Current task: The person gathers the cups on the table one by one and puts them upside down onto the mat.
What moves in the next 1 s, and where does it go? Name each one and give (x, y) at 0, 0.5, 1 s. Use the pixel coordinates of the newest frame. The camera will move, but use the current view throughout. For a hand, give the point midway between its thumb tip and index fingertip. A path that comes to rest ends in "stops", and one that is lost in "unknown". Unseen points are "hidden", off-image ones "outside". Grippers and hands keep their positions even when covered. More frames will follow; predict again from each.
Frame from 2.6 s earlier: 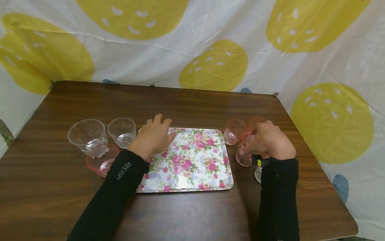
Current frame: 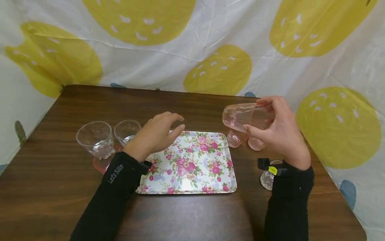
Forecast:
pink faceted tumbler: (245, 118) (233, 111) (214, 112)
left hand: (182, 124) (181, 112) (183, 105)
right hand: (245, 116) (237, 110) (220, 108)

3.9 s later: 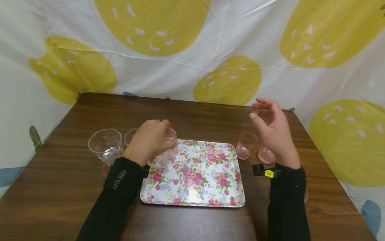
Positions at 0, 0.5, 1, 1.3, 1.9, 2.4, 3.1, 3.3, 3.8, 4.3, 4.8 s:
large clear tumbler: (107, 147) (107, 147) (107, 147) (107, 147) (107, 147) (108, 147) (105, 139) (104, 134) (110, 109) (129, 102) (152, 105)
left hand: (171, 135) (172, 138) (172, 135) (156, 124) (124, 126) (123, 135) (118, 132) (116, 126) (118, 107) (135, 100) (148, 100)

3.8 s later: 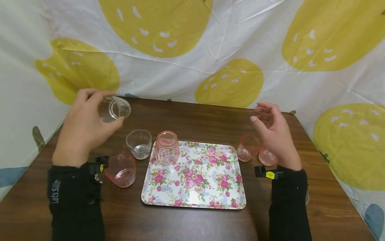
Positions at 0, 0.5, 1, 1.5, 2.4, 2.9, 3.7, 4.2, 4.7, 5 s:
large clear tumbler: (113, 110) (133, 103) (156, 106) (174, 111) (196, 123) (199, 124) (201, 123) (200, 129) (195, 139) (194, 145)
left hand: (121, 109) (137, 101) (151, 101) (163, 103) (183, 113) (186, 113) (179, 107) (177, 108) (178, 112) (178, 112)
right hand: (247, 111) (244, 112) (237, 113) (228, 114) (210, 120) (210, 121) (212, 120) (206, 123) (197, 132) (193, 136)

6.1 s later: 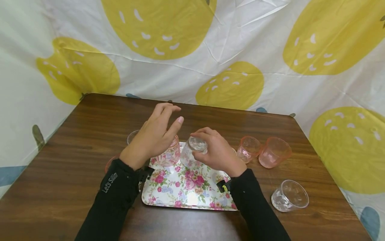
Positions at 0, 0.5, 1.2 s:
right hand: (189, 142) (188, 142) (218, 123)

